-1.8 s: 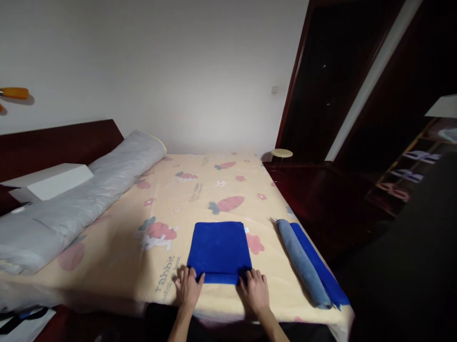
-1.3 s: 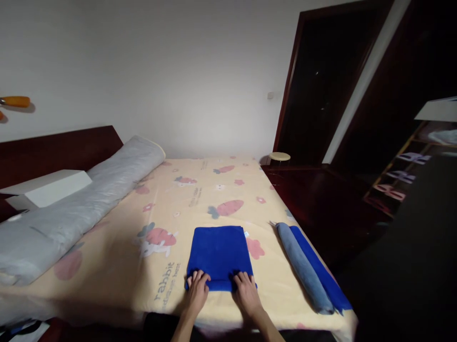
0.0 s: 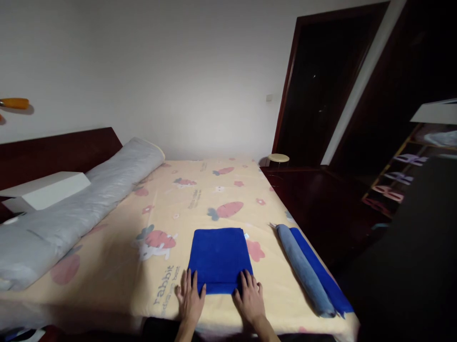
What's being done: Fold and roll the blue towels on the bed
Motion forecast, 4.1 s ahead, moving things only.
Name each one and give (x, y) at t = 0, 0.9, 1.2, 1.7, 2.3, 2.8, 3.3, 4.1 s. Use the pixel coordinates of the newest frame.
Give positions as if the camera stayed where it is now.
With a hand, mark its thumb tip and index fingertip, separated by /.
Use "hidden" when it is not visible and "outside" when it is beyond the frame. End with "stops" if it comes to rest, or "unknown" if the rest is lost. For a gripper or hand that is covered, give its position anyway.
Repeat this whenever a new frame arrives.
left hand: (199, 285)/(197, 272) (211, 285)/(218, 272) (208, 284)/(208, 264) (205, 279)/(201, 264) (202, 269)/(203, 257) (208, 267)/(211, 256) (214, 266)/(218, 258) (202, 300)/(210, 291)
right hand: (239, 290)/(239, 273) (225, 284)/(219, 273) (230, 275)/(230, 265) (234, 270)/(234, 261) (234, 265)/(234, 257) (233, 264)/(231, 256) (223, 266)/(218, 258) (237, 301)/(229, 289)

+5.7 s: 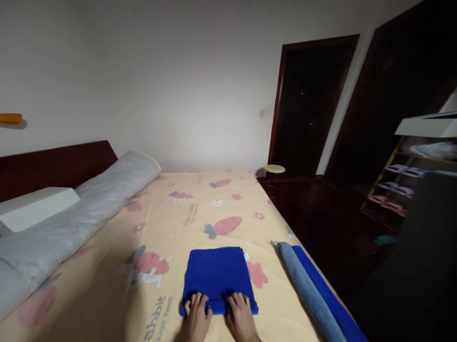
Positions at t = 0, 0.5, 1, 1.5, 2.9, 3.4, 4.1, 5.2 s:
dark blue towel: (218, 279) (217, 280) (218, 279) (218, 278) (218, 280) (217, 279) (217, 276) (217, 270)
left hand: (203, 307)/(208, 299) (190, 305)/(195, 298) (204, 305)/(205, 290) (207, 296)/(208, 285) (204, 286)/(205, 271) (193, 281)/(197, 269) (197, 271)/(201, 260) (201, 262)/(199, 251)
right hand: (230, 309)/(224, 300) (234, 301)/(234, 293) (230, 299)/(229, 291) (228, 292)/(227, 284) (228, 280)/(227, 268) (241, 274)/(239, 265) (233, 266)/(232, 257) (232, 259)/(235, 249)

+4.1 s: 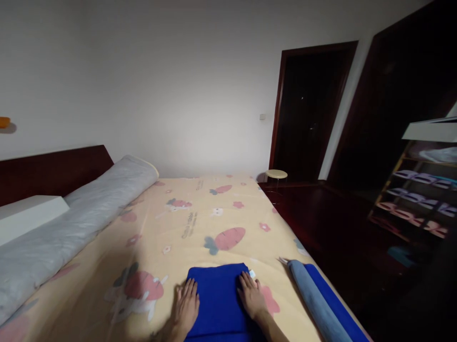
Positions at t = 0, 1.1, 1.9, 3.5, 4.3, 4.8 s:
dark blue towel: (219, 302) (219, 293) (221, 304) (222, 329) stops
left hand: (197, 296)/(201, 281) (201, 284)/(198, 270) outside/(218, 333) unknown
right hand: (238, 289)/(236, 277) (236, 279)/(239, 266) outside/(228, 335) outside outside outside

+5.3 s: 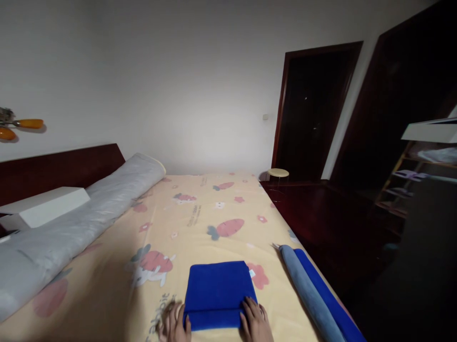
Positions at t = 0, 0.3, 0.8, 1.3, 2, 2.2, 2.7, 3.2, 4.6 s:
right hand: (240, 316)/(238, 303) (225, 317)/(221, 303) (221, 314)/(216, 301) (215, 312)/(209, 296) (224, 299)/(218, 285) (242, 287)/(240, 276) (237, 283)/(237, 271) (226, 289)/(223, 274) (251, 310)/(242, 301)

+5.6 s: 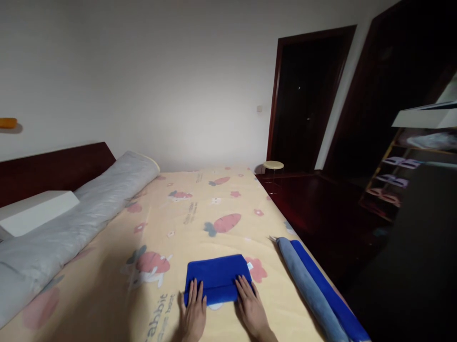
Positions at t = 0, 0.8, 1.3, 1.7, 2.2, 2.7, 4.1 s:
dark blue towel: (218, 279) (217, 284) (217, 292) stops
left hand: (201, 298)/(203, 282) (191, 312)/(201, 294) (208, 321)/(218, 302) (195, 311)/(196, 298) (196, 303)/(199, 293) (197, 298)/(198, 284) unknown
right hand: (238, 297)/(233, 280) (242, 304)/(232, 290) (230, 322)/(219, 307) (243, 301)/(239, 291) (235, 294)/(232, 289) (234, 286)/(235, 276) (246, 324)/(236, 305)

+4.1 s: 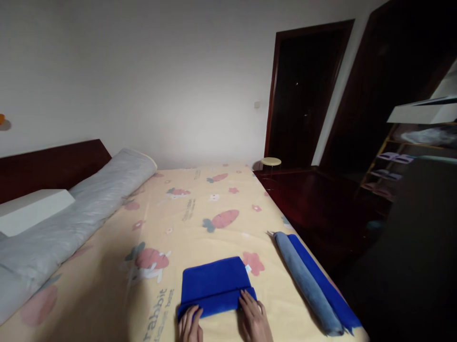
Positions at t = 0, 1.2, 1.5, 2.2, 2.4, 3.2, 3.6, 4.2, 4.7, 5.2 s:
dark blue towel: (216, 287) (215, 276) (214, 277) (213, 276) (214, 277) (215, 277) (213, 284) (213, 281) (211, 277) (213, 276)
right hand: (244, 317)/(235, 299) (222, 291)/(215, 281) (229, 279)/(226, 272) (231, 270)/(233, 262) (218, 278)/(216, 268) (236, 289)/(229, 275) (234, 291)/(230, 282) (221, 295)/(220, 275) (227, 281)/(226, 263) (215, 290)/(210, 266)

